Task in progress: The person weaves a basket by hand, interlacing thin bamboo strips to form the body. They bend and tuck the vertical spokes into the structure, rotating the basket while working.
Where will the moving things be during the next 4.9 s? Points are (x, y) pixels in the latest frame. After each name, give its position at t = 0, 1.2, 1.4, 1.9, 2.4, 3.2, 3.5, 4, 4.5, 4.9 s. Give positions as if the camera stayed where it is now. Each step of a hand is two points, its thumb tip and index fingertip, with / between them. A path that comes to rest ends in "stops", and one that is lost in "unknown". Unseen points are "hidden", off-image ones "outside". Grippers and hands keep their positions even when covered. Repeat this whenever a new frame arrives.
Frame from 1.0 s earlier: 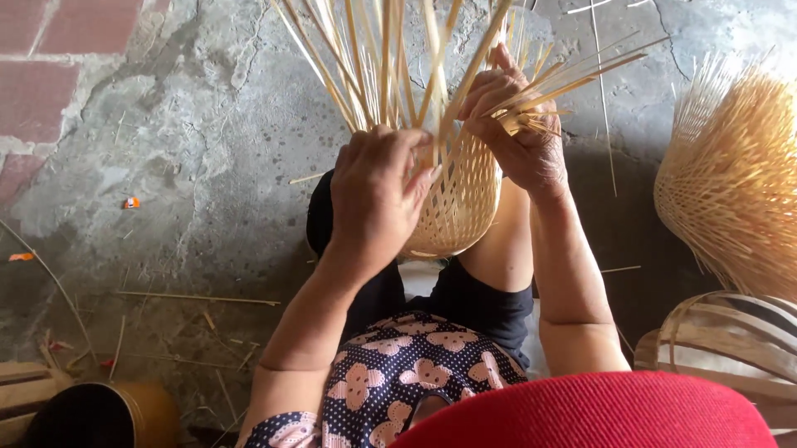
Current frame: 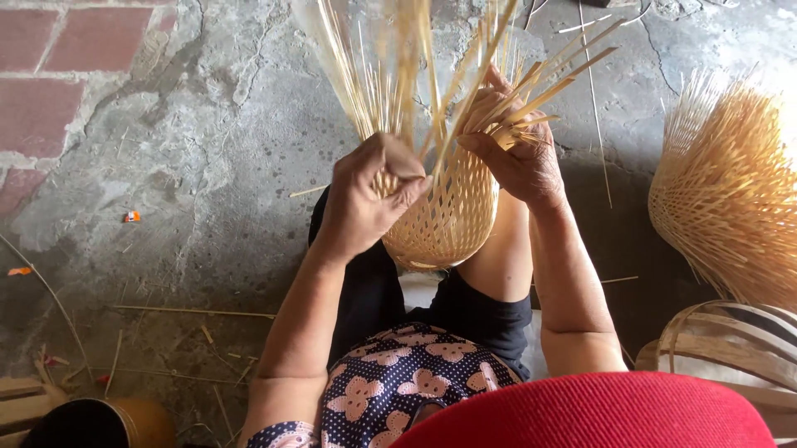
left hand: (427, 175)/(413, 178) (441, 176)/(430, 169) (435, 173)/(429, 167) (453, 193)/(452, 187) (444, 176)/(442, 177) (406, 151)/(391, 115) (409, 154)/(396, 146) (411, 153)/(409, 134) (418, 169)/(413, 129) (426, 178)/(409, 165)
right hand: (459, 133)/(470, 137) (453, 156)/(461, 142) (453, 140)/(464, 135) (450, 158)/(452, 118) (457, 162)/(468, 143) (449, 147)/(458, 140) (451, 146)/(462, 139) (450, 144)/(460, 139) (446, 152)/(454, 144) (450, 152)/(461, 142)

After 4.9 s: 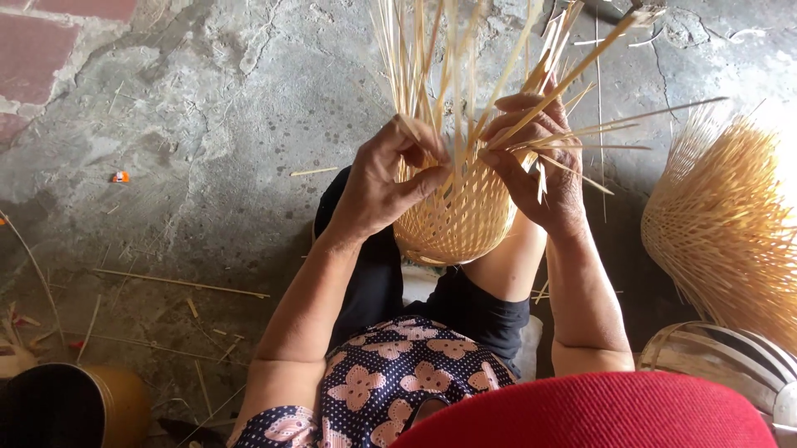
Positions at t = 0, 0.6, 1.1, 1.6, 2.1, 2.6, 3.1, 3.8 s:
left hand: (450, 171)/(437, 156) (460, 170)/(449, 142) (457, 178)/(447, 127) (462, 184)/(459, 182) (458, 169)/(451, 167) (455, 164)/(446, 152) (448, 159)/(437, 148) (450, 152)/(443, 145)
right hand: (479, 147)/(492, 138) (473, 148)/(488, 138) (474, 155)/(488, 148) (475, 155)/(476, 111) (480, 146)/(485, 125) (476, 149)/(466, 137) (456, 147)/(466, 137) (456, 144)/(462, 134)

